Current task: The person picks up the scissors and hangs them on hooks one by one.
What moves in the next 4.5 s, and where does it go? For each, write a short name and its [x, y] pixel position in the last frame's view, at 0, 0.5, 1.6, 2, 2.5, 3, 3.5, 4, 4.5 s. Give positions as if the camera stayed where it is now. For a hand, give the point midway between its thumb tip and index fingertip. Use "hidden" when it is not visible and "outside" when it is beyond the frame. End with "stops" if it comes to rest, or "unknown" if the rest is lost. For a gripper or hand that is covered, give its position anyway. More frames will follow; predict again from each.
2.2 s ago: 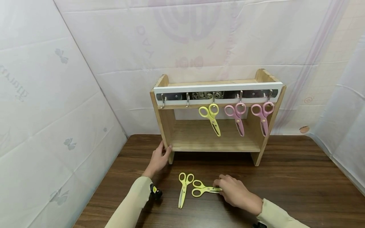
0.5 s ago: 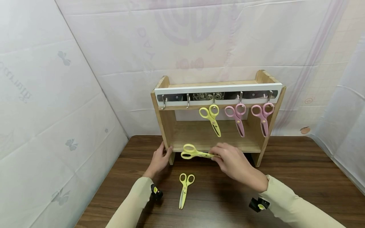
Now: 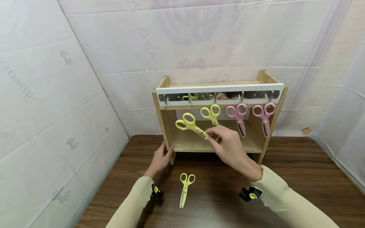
yellow craft scissors: [193, 127] [191, 120] stops
right hand: [200, 137] [194, 133] [192, 134] [191, 133] [191, 134] [190, 134] [190, 134] [189, 148] [179, 172]

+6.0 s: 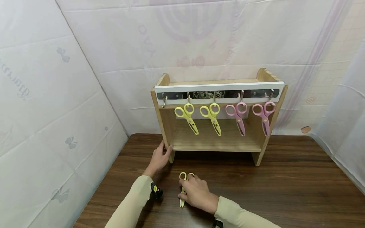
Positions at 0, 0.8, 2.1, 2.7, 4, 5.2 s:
yellow craft scissors: [184, 187] [189, 189] [194, 186] [194, 176] [168, 122] [166, 121]
right hand: [175, 194] [186, 193] [197, 193] [197, 180] [169, 132] [165, 131]

